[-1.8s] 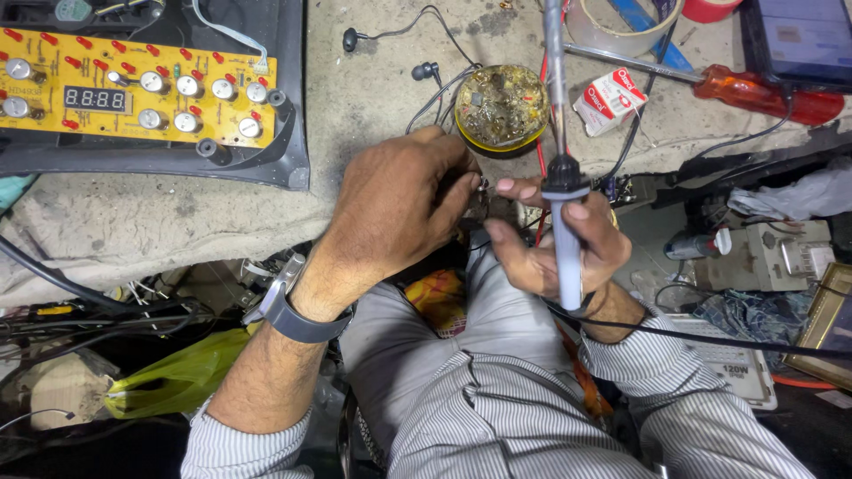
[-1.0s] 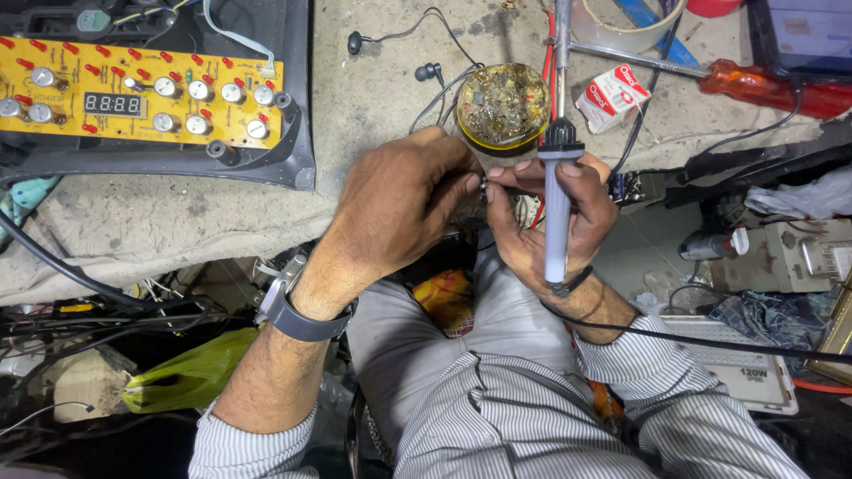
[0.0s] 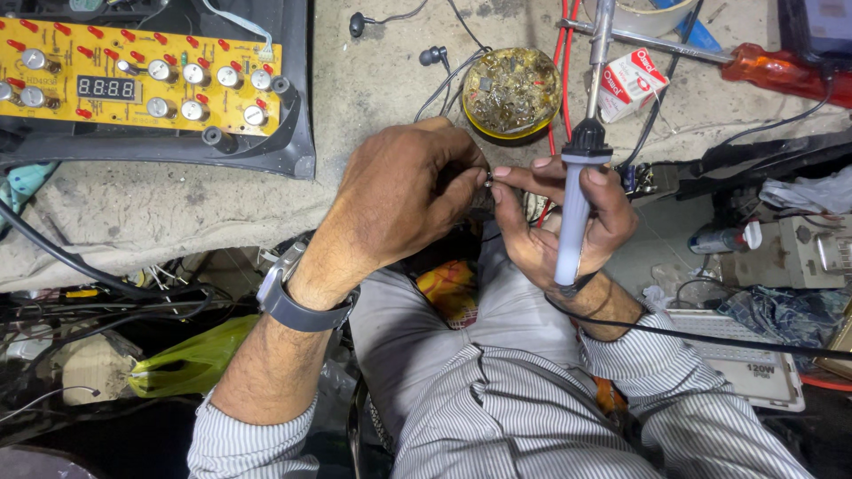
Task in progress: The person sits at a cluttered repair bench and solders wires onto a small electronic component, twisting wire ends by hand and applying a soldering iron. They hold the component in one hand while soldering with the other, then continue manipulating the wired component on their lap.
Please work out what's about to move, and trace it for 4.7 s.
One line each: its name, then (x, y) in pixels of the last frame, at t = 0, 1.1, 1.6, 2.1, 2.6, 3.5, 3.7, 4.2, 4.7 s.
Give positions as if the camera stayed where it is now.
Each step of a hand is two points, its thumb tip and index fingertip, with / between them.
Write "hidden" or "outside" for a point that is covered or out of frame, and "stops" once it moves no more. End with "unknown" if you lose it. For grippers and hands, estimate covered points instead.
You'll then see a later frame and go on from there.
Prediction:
soldering iron with grey handle: (586, 152) (641, 237) (605, 239) (572, 256) (582, 266) (806, 222) outside outside (793, 163)
right hand: (502, 193)/(587, 171) (746, 209)/(760, 193) (730, 209)/(746, 193) (712, 212)/(730, 203) (718, 230)/(738, 210) outside outside outside (771, 171)/(757, 185)

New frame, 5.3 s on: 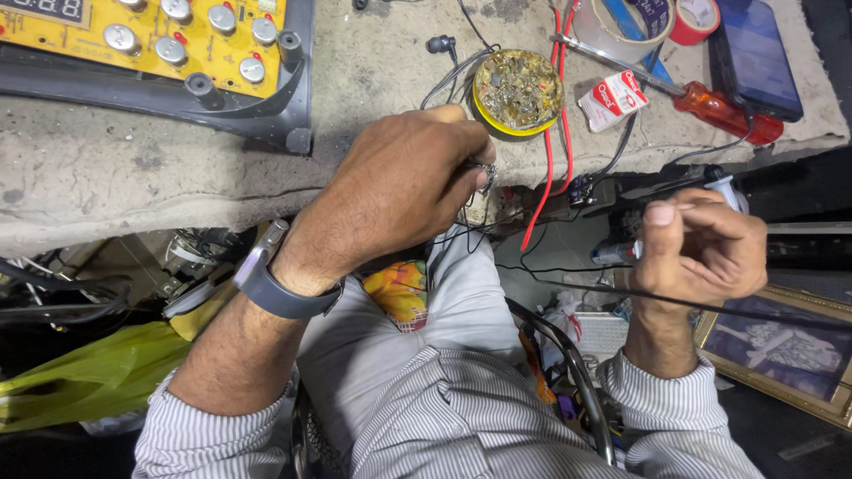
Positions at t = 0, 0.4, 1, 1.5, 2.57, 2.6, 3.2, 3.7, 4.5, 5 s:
small component with black earphone wires: (489, 170) (487, 168) (496, 147) (497, 149) (500, 160) (500, 160) (502, 165) (499, 168) (497, 167) (497, 162)
left hand: (481, 170)/(469, 164) (479, 167)/(479, 155) (487, 146)/(489, 139) (482, 146)/(486, 135) (484, 168)/(474, 167) (484, 167)/(474, 167) (485, 173)/(477, 171) (485, 163)/(474, 160) stops
right hand: (664, 205)/(687, 215) (530, 189)/(559, 156) (517, 155)/(539, 96) (521, 153)/(539, 101) (520, 160)/(533, 113) (520, 159)/(533, 114) (521, 164)/(530, 124) (510, 178)/(522, 166) (496, 178)/(510, 171) (548, 145)/(601, 68)

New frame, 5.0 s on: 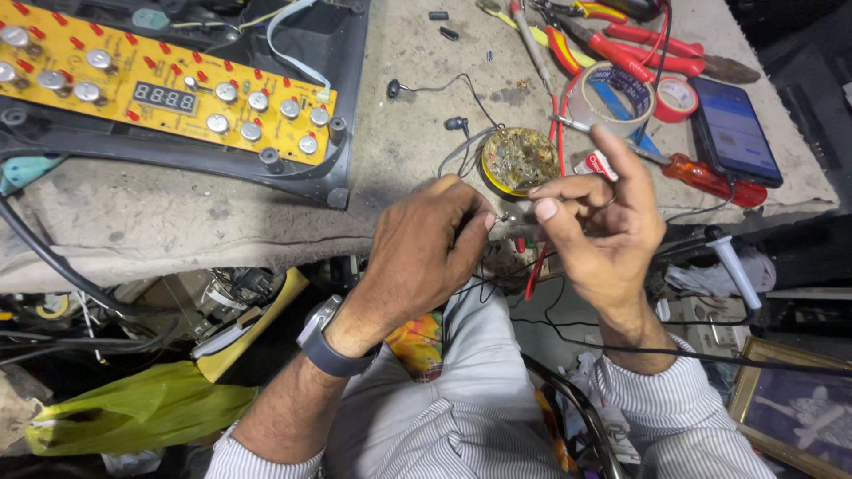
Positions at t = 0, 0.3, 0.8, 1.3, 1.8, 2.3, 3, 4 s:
small component with black earphone wires: (503, 220) (497, 217) (487, 174) (472, 190) (476, 194) (481, 189) (481, 191) (481, 199)
left hand: (487, 218)/(478, 217) (483, 218)/(475, 216) (480, 177)/(477, 174) (462, 187)/(460, 185) (465, 193)/(459, 193) (468, 191)/(462, 192) (459, 192)/(455, 195) (464, 199)/(460, 199)
right hand: (548, 206)/(590, 144) (579, 174)/(593, 153) (583, 184)/(590, 178) (560, 187)/(572, 180) (560, 208)/(572, 204) (552, 203)/(569, 197) (562, 199)/(588, 185) (534, 120)/(543, 112)

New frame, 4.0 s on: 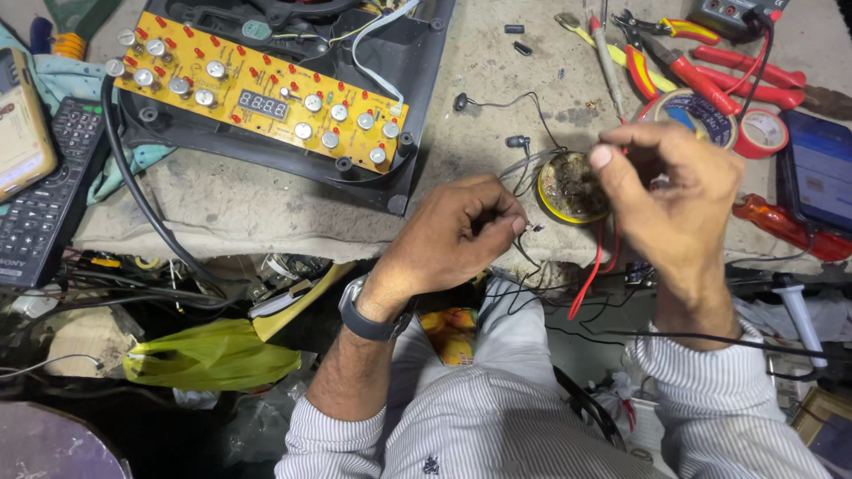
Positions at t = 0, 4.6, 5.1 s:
small component with black earphone wires: (534, 228) (525, 249) (530, 266)
left hand: (517, 226)/(513, 224) (507, 259)/(497, 243) (517, 266)/(511, 263)

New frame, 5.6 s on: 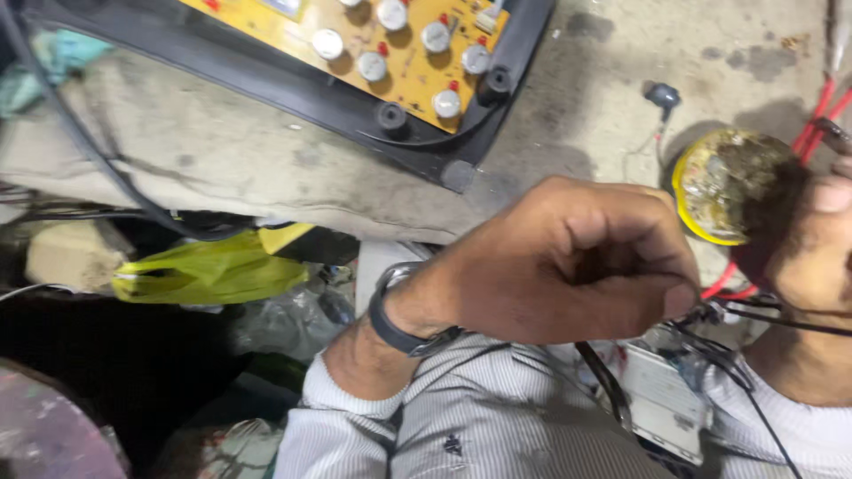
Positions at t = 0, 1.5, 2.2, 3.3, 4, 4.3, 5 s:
small component with black earphone wires: (704, 311) (750, 343) (710, 313) (706, 341) (681, 335) (687, 347) (709, 370)
left hand: (664, 314)/(653, 314) (720, 350)/(712, 347) (681, 320)/(667, 309) (682, 352)/(665, 336) (659, 350)/(644, 343) (661, 362)/(648, 355) (684, 385)/(665, 370)

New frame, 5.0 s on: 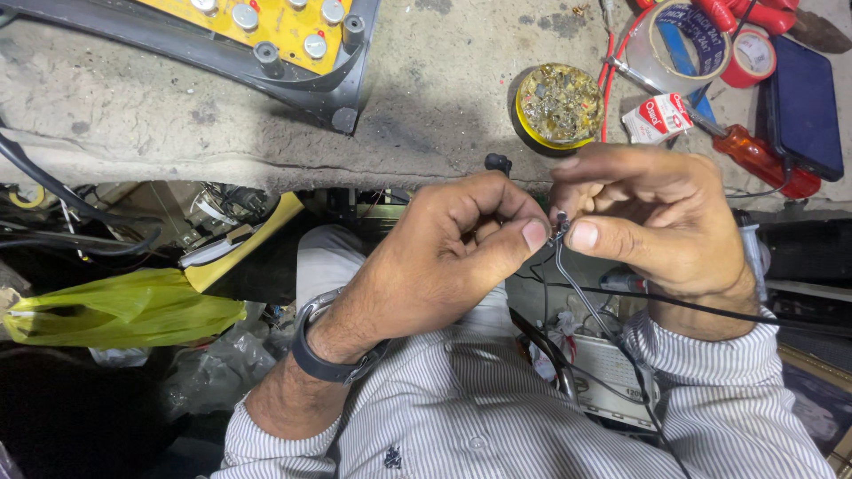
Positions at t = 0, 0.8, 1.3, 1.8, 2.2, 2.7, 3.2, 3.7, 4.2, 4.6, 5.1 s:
small component with black earphone wires: (559, 229) (567, 241) (567, 240) (574, 247) (570, 253) (564, 249) (553, 244) (559, 247) (563, 261) (563, 270) (559, 278)
left hand: (538, 235)/(531, 239) (545, 243)/(545, 246) (548, 235)/(543, 241) (555, 255)/(551, 250) (557, 258)/(550, 261) (549, 249)/(541, 257) (538, 242)/(536, 248) (540, 257)/(536, 257) (547, 276)/(537, 273) (548, 283)/(535, 280) (544, 286)/(532, 283)
right hand: (578, 234)/(569, 192) (582, 245)/(584, 230) (589, 235)/(580, 224) (592, 239)/(581, 230) (581, 245)/(575, 235) (575, 243)/(571, 229) (563, 238)/(565, 222) (565, 249)/(572, 220) (579, 262)/(592, 217) (584, 268)/(636, 222) (587, 270)/(628, 222)

